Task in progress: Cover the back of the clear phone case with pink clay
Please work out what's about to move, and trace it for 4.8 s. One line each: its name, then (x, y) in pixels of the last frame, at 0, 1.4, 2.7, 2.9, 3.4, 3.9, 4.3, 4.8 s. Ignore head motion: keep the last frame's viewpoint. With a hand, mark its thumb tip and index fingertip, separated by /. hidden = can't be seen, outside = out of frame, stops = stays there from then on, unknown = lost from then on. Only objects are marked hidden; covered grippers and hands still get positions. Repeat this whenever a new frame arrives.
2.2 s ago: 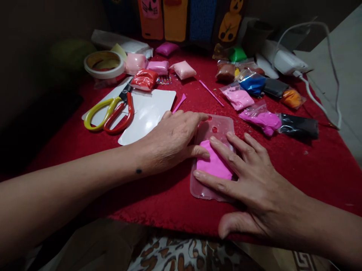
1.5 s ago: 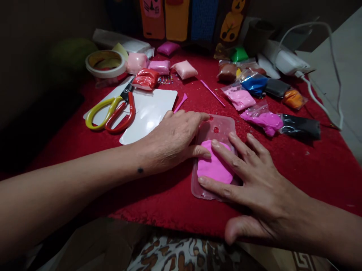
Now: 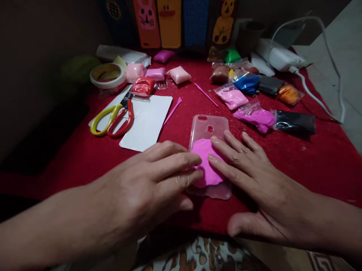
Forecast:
right hand: (223, 232)/(209, 159) (227, 212)/(219, 166) (217, 200)/(222, 136) (217, 201)/(221, 136) (218, 200)/(225, 135) (219, 201)/(228, 134) (218, 199)/(231, 131) (218, 202)/(228, 131)

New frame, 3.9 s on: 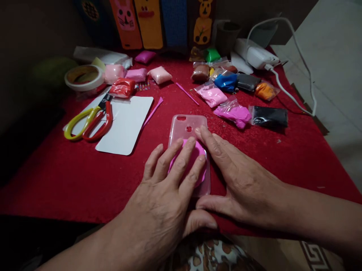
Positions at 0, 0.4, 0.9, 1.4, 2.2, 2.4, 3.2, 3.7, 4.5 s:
left hand: (217, 223)/(204, 157) (217, 222)/(205, 156) (213, 227)/(206, 170) (208, 228)/(205, 177) (197, 236)/(193, 176) (197, 233)/(194, 181) (193, 236)/(189, 169) (194, 223)/(189, 163) (192, 235)/(191, 171)
right hand: (198, 200)/(202, 131) (198, 198)/(204, 128) (197, 201)/(200, 129) (196, 200)/(198, 130) (197, 202)/(200, 128) (197, 208)/(199, 128) (196, 205)/(198, 131) stops

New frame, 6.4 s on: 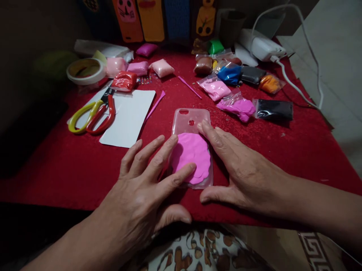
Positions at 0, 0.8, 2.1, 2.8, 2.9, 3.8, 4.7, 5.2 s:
left hand: (191, 216)/(193, 168) (196, 225)/(201, 175) (198, 232)/(206, 179) (202, 228)/(208, 176) (202, 230)/(208, 176) (202, 237)/(209, 178) (210, 234)/(211, 170) (206, 236)/(206, 172)
right hand: (200, 193)/(201, 124) (199, 194)/(199, 123) (208, 185)/(201, 126) (208, 187)/(202, 127) (207, 187)/(201, 127) (211, 185)/(198, 129) stops

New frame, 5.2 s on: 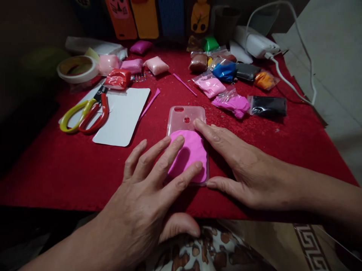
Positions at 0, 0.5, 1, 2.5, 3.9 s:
left hand: (202, 232)/(202, 168) (192, 233)/(196, 170) (184, 228)/(190, 175) (180, 218)/(185, 175) (179, 217)/(180, 173)

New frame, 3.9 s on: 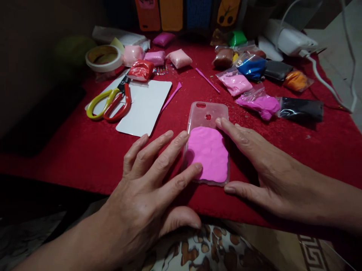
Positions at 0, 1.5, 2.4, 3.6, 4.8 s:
left hand: (198, 213)/(200, 169) (193, 212)/(196, 171) (191, 202)/(193, 170) (195, 197)/(194, 162) (201, 222)/(204, 174)

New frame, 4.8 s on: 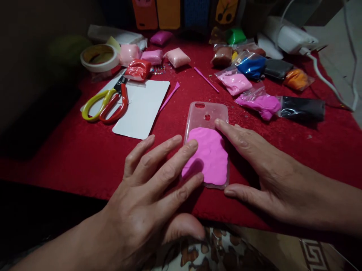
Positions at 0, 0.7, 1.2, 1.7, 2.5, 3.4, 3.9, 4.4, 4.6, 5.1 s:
flattened pink clay: (206, 157) (207, 157) (206, 156) (209, 149) (210, 145) stops
left hand: (201, 228)/(203, 177) (215, 230)/(217, 162) (213, 214)/(221, 148) (219, 196)/(225, 141) (217, 186)/(230, 137) (218, 176)/(228, 132) (217, 168)/(226, 129) (215, 163)/(224, 125) (213, 166)/(220, 128) (215, 166)/(230, 122)
right hand: (225, 187)/(220, 126) (229, 181)/(230, 116) (227, 180)/(235, 107) (223, 177)/(238, 105) (223, 179)/(238, 105) (222, 178)/(239, 102) (221, 179)/(236, 108) stops

